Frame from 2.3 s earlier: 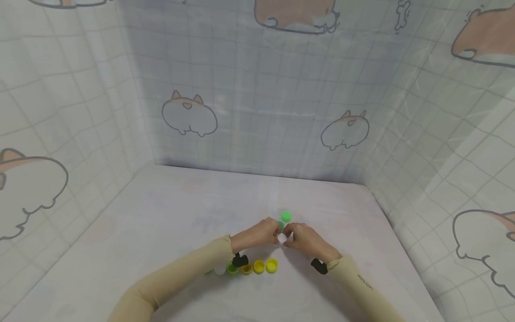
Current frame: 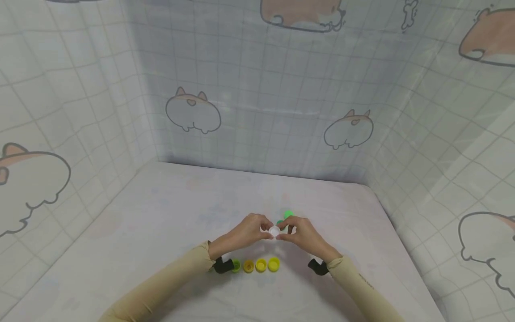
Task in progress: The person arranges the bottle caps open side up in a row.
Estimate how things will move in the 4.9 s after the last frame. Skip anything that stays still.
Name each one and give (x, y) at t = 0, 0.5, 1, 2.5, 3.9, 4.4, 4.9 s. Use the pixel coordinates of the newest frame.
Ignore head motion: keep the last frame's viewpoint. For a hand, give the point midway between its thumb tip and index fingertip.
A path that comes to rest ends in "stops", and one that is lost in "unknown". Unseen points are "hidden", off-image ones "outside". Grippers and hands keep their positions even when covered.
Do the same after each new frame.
white bottle cap: (274, 232) (276, 234) (284, 237) (288, 262) stops
left hand: (267, 236) (269, 239) (277, 244) (279, 268) (275, 245) (269, 237) (270, 228)
right hand: (269, 236) (272, 239) (280, 242) (284, 267) (279, 243) (280, 232) (279, 227)

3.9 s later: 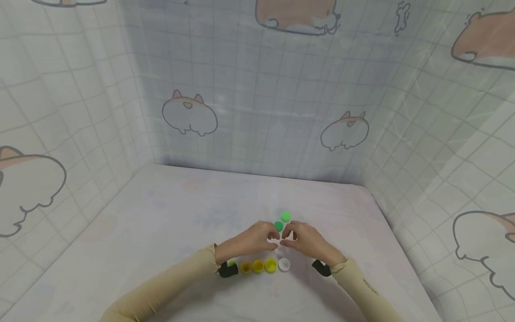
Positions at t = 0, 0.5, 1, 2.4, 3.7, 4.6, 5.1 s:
left hand: (272, 246) (266, 238) (266, 229) (268, 230) (268, 237) stops
right hand: (275, 244) (277, 234) (276, 229) (272, 230) (271, 236) (269, 232) (270, 229)

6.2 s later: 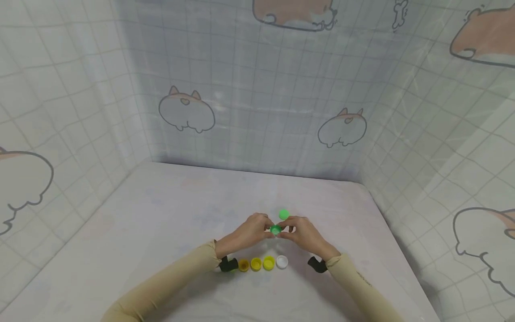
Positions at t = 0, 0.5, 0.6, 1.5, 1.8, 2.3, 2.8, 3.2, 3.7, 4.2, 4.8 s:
dark green bottle cap: (275, 230) (288, 240) (291, 244) (294, 259) stops
left hand: (269, 237) (281, 247) (284, 251) (286, 266) (286, 265) (288, 265) (281, 251) (273, 238) (272, 218) (272, 216) (273, 220)
right hand: (270, 235) (284, 246) (286, 250) (290, 264) (290, 263) (288, 262) (287, 245) (286, 231) (282, 218) (280, 218) (278, 219)

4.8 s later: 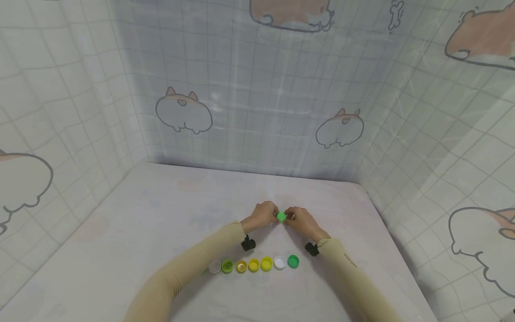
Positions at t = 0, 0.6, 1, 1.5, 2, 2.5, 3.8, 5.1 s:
light green bottle cap: (282, 216) (280, 218) (280, 220) (278, 227) (277, 227) (274, 226) (272, 229) (297, 242)
left hand: (272, 222) (272, 223) (273, 223) (272, 232) (271, 230) (268, 228) (266, 234) (289, 248)
right hand: (277, 220) (276, 221) (276, 223) (273, 230) (272, 230) (269, 229) (267, 232) (291, 249)

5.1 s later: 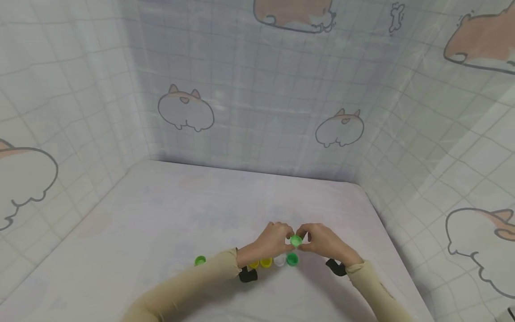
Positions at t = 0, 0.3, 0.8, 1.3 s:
light green bottle cap: (296, 240) (303, 248) (308, 255) (306, 258)
left hand: (288, 246) (295, 255) (298, 262) (296, 263)
right hand: (291, 246) (298, 254) (303, 260) (302, 263)

